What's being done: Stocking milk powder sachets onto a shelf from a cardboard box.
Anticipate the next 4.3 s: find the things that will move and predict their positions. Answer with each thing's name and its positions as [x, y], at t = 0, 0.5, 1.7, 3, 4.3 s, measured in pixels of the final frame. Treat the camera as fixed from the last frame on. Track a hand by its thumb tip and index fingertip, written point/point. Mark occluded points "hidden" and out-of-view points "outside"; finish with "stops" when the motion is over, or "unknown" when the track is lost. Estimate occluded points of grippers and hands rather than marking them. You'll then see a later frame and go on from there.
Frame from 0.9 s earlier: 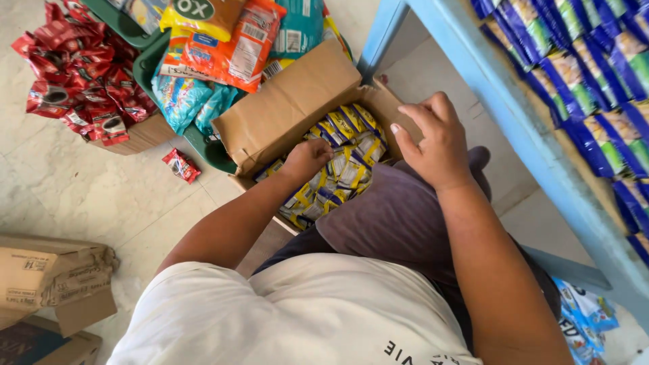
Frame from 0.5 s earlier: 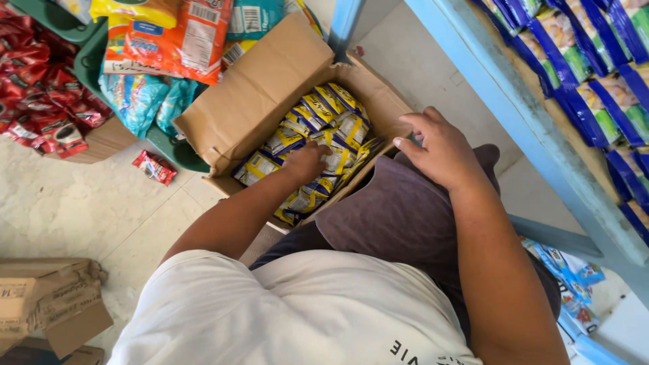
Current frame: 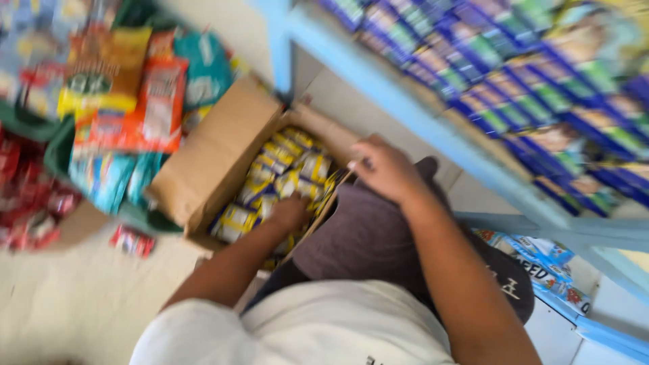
strip of yellow Birch Tree milk powder sachets: hidden hidden [314, 161] [321, 150] [313, 166]
left hand: [313, 215]/[310, 201] [308, 200]/[305, 194] [283, 158]/[291, 156] [307, 176]/[310, 160] [308, 180]/[311, 174]
right hand: [353, 166]/[354, 149] [368, 163]/[371, 146] [327, 166]/[322, 152] [333, 148]/[328, 131] [315, 142]/[305, 146]

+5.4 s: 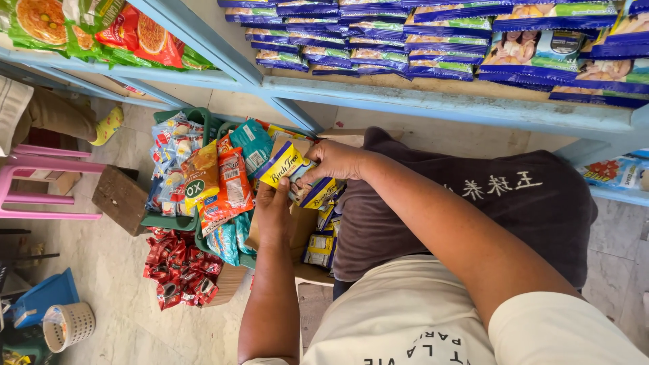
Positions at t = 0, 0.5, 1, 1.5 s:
strip of yellow Birch Tree milk powder sachets: [298, 176] [281, 182] [280, 179] [299, 182]
left hand: [284, 179]/[280, 166] [250, 172]/[249, 162] [258, 170]/[261, 163] [275, 174]/[280, 169]
right hand: [302, 183]/[299, 177] [316, 197]/[311, 186] [312, 209]/[297, 192] [296, 190]/[292, 183]

